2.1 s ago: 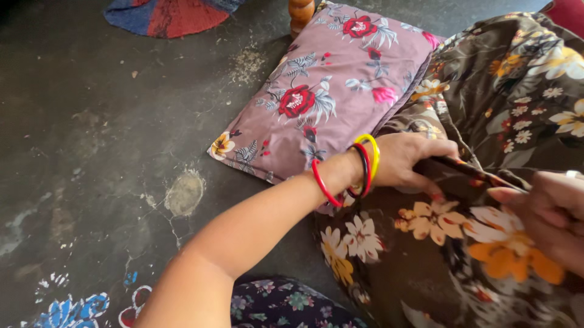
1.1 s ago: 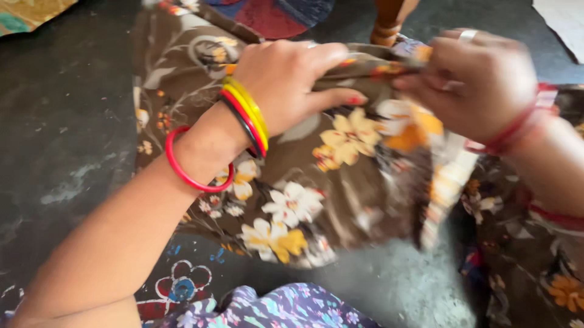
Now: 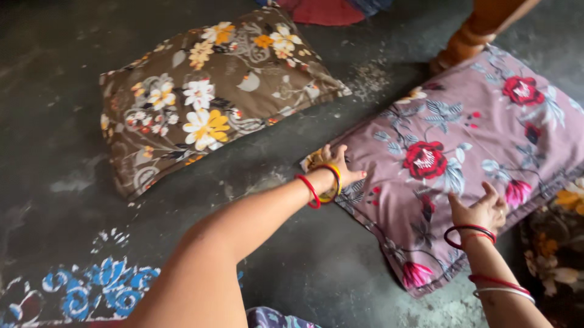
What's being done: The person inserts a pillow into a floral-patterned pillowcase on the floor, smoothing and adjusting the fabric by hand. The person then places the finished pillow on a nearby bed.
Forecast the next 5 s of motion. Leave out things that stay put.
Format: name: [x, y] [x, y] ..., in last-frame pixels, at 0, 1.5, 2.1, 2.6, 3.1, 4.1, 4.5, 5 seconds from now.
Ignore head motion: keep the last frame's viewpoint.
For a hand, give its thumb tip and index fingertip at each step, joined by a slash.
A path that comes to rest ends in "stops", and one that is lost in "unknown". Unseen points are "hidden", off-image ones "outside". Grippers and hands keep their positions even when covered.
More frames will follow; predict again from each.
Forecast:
mauve pillow with red flowers: [461, 159] [374, 162] [374, 162] [374, 162] [374, 162] [374, 162] [374, 162] [401, 109]
brown floral pillow: [558, 241] [556, 268] [533, 266] [539, 265] outside outside [150, 2] [150, 2]
left hand: [363, 173]/[340, 145] [474, 234]/[466, 203] [470, 241]/[454, 228] [466, 223]/[446, 216] [463, 199]/[495, 210] [123, 20]/[141, 28] [365, 66]/[352, 55] [341, 147]/[331, 117]
right hand: [449, 194]/[487, 185] outside outside outside outside [320, 2]/outside [379, 109]/[391, 76] [392, 137]/[410, 111]

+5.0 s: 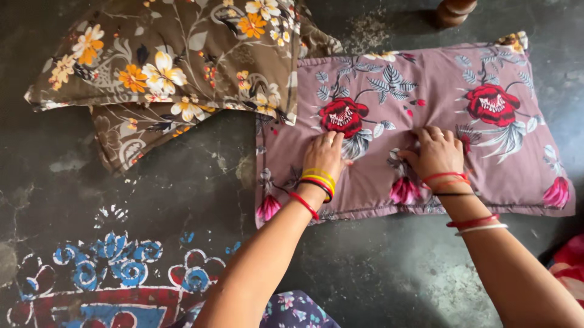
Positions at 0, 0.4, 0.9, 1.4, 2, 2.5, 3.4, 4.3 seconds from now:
mauve pillow with red flowers: [409, 132] [416, 131] [397, 163] [397, 163] [397, 163] [397, 163] [366, 161] [475, 133]
left hand: [351, 162]/[342, 133] [351, 140]/[345, 138] [383, 56]/[380, 54] [374, 154]/[369, 130] [284, 127]/[269, 113] [295, 137]/[277, 117] [372, 159]/[367, 131] [490, 117]/[471, 110]
right hand: [399, 152]/[418, 128] [408, 137]/[414, 135] [485, 71]/[494, 76] [392, 151]/[401, 130] [442, 145]/[457, 129] [418, 146]/[436, 132] [385, 158]/[398, 131] [513, 103]/[525, 112]

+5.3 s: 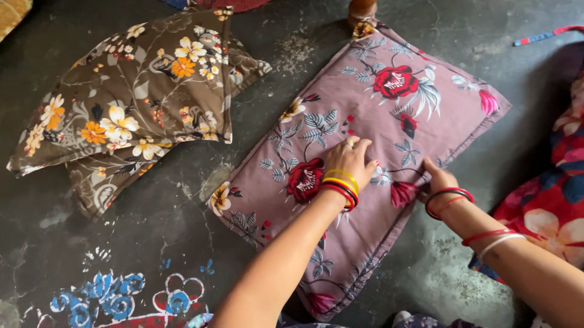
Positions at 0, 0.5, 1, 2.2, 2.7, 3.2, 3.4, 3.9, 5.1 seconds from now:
mauve pillow with red flowers: [358, 164] [411, 152] [381, 161] [347, 150] [373, 150] [379, 146] [368, 144] [381, 148] [390, 155]
left hand: [377, 163]/[368, 142] [392, 84]/[375, 75] [378, 95]/[372, 83] [325, 94]/[327, 90] [338, 59]/[328, 44] [317, 63]/[313, 58] [307, 64]/[304, 60] [338, 17]/[331, 6] [310, 20]/[299, 11]
right hand: [428, 159]/[428, 166] [446, 45]/[433, 41] [413, 107]/[413, 96] [516, 84]/[505, 86] [392, 66]/[384, 51] [418, 54]/[415, 54] [420, 43]/[415, 46] [365, 19]/outside [380, 5]/[387, 0]

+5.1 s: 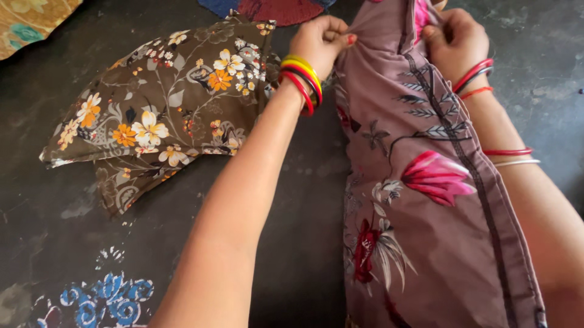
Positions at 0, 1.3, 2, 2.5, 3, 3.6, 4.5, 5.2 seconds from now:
mauve pillow with red flowers: [424, 173] [463, 182] [435, 204] [423, 189] [419, 184] [422, 186] [402, 190] [402, 196]
left hand: [358, 39]/[350, 31] [367, 134]/[358, 135] [389, 190]/[380, 179] [409, 148]/[403, 151] [398, 191]/[391, 185] [382, 170]/[383, 161] [383, 145]/[378, 142] [402, 199]/[396, 163]
right hand: [427, 31]/[434, 27] [494, 109]/[491, 105] [427, 184]/[441, 179] [471, 110]/[478, 116] [410, 127]/[418, 126] [415, 180]/[419, 175] [434, 140]/[436, 138] [431, 201]/[431, 192]

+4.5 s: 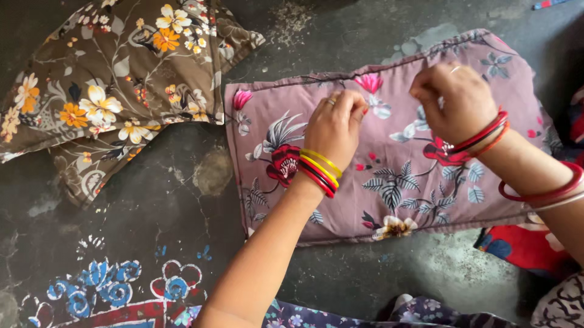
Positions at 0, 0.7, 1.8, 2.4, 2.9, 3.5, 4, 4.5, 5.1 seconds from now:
mauve pillow with red flowers: [388, 150] [377, 144] [429, 133] [392, 152] [403, 141] [389, 161] [377, 158] stops
left hand: [366, 106]/[360, 104] [380, 149]/[371, 114] [397, 107]/[392, 106] [382, 156]/[371, 123] [388, 139]/[380, 138] [373, 115]/[366, 115] [368, 152]/[363, 133] [270, 126]/[256, 117] [257, 142]/[248, 133]
right hand: [418, 90]/[420, 88] [405, 145]/[404, 134] [422, 124]/[427, 119] [401, 154]/[408, 125] [416, 137]/[420, 132] [420, 118]/[422, 113] [385, 156]/[384, 133] [464, 107]/[476, 99] [440, 107]/[447, 104]

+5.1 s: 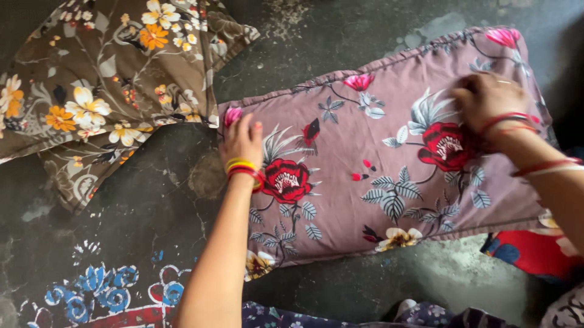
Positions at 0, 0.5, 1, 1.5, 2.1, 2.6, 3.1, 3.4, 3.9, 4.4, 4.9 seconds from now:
mauve pillow with red flowers: [383, 150] [383, 150] [383, 144] [360, 161] [381, 138] [380, 132] [401, 134] [391, 135] stops
left hand: [258, 127]/[248, 118] [342, 168]/[328, 136] [339, 143]/[333, 144] [346, 124]/[342, 125] [358, 166]/[348, 131] [369, 132]/[362, 129] [389, 136]/[383, 131] [341, 141]/[329, 117] [336, 127]/[326, 109] [278, 108]/[265, 99] [286, 91]/[283, 88]
right hand: [456, 91]/[464, 87] [403, 161]/[401, 128] [388, 147]/[388, 138] [457, 99]/[453, 96] [368, 166]/[369, 128] [389, 132]/[393, 125] [395, 128]/[396, 115] [371, 140]/[363, 109] [376, 122]/[370, 93] [442, 63]/[452, 47] [400, 74]/[405, 50]

